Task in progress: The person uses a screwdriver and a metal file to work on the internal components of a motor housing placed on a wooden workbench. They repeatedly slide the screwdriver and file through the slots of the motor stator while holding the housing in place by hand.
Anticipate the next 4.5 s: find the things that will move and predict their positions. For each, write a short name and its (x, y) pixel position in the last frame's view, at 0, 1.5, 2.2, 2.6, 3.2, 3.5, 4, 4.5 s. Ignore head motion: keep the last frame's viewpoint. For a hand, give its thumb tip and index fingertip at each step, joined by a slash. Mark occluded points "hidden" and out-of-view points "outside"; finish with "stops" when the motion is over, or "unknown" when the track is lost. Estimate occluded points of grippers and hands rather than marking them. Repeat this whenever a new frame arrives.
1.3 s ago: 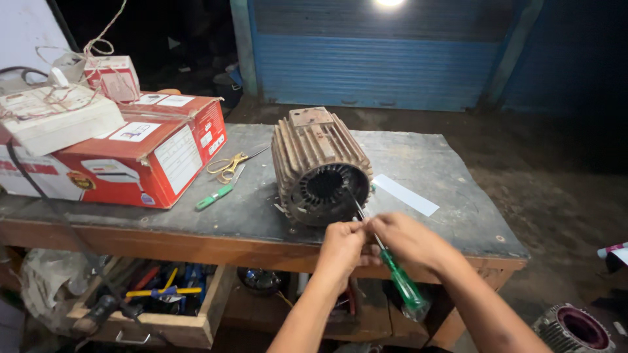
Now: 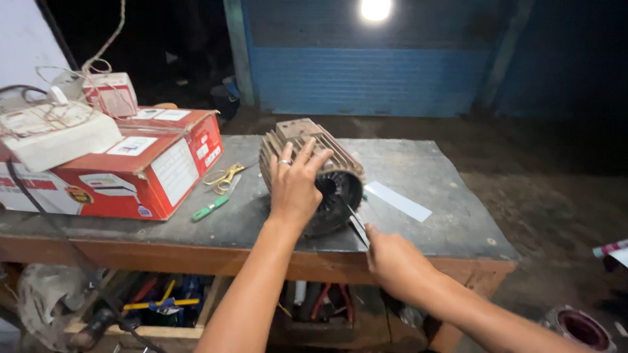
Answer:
long green-handled screwdriver: (373, 241) (397, 280) (420, 252) (401, 272) (401, 281) (383, 267) (399, 243) (401, 246)
left hand: (308, 182)/(330, 152) (313, 182)/(335, 151) (315, 185)/(334, 154) (308, 181)/(329, 150) (305, 182)/(327, 151) (303, 182)/(327, 152) (338, 215)/(331, 191) (333, 210)/(324, 186)
right hand: (378, 254)/(371, 224) (402, 285)/(384, 258) (470, 299)/(432, 249) (417, 306)/(404, 266) (417, 295)/(393, 266) (395, 296)/(385, 260) (435, 291)/(405, 239) (448, 293)/(404, 241)

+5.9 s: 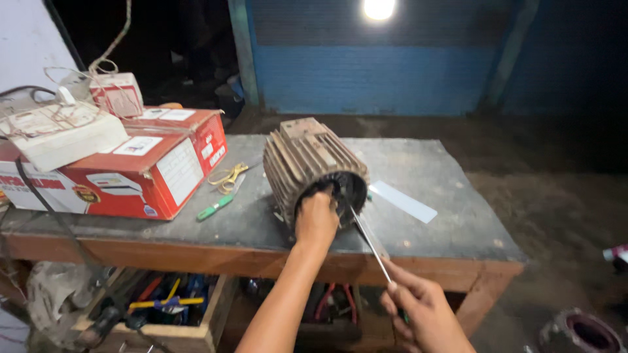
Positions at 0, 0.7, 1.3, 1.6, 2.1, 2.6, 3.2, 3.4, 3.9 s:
long green-handled screwdriver: (385, 272) (385, 240) (401, 251) (404, 267) (415, 277) (415, 252) (414, 243) (418, 225) (404, 225)
left hand: (333, 204)/(333, 185) (333, 206)/(328, 190) (329, 194)/(325, 182) (331, 192)/(327, 193) (320, 212)/(317, 199) (306, 186)/(334, 150) (303, 184)/(334, 152) (305, 184)/(335, 152) (309, 179)/(339, 156)
right hand: (395, 289)/(387, 255) (410, 275)/(387, 232) (417, 280)/(398, 240) (426, 303)/(408, 258) (444, 321)/(427, 284) (450, 289)/(425, 257) (452, 275)/(429, 251) (458, 259)/(442, 250) (447, 249)/(428, 239)

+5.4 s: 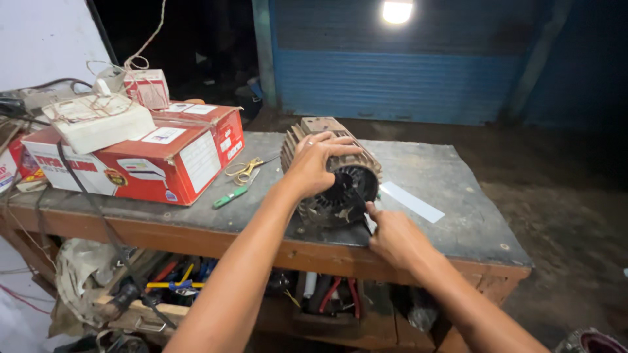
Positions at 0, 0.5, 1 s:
long green-handled screwdriver: (372, 211) (413, 255) (400, 246)
right hand: (383, 241)/(368, 203) (444, 304)/(424, 257) (428, 301)/(412, 245)

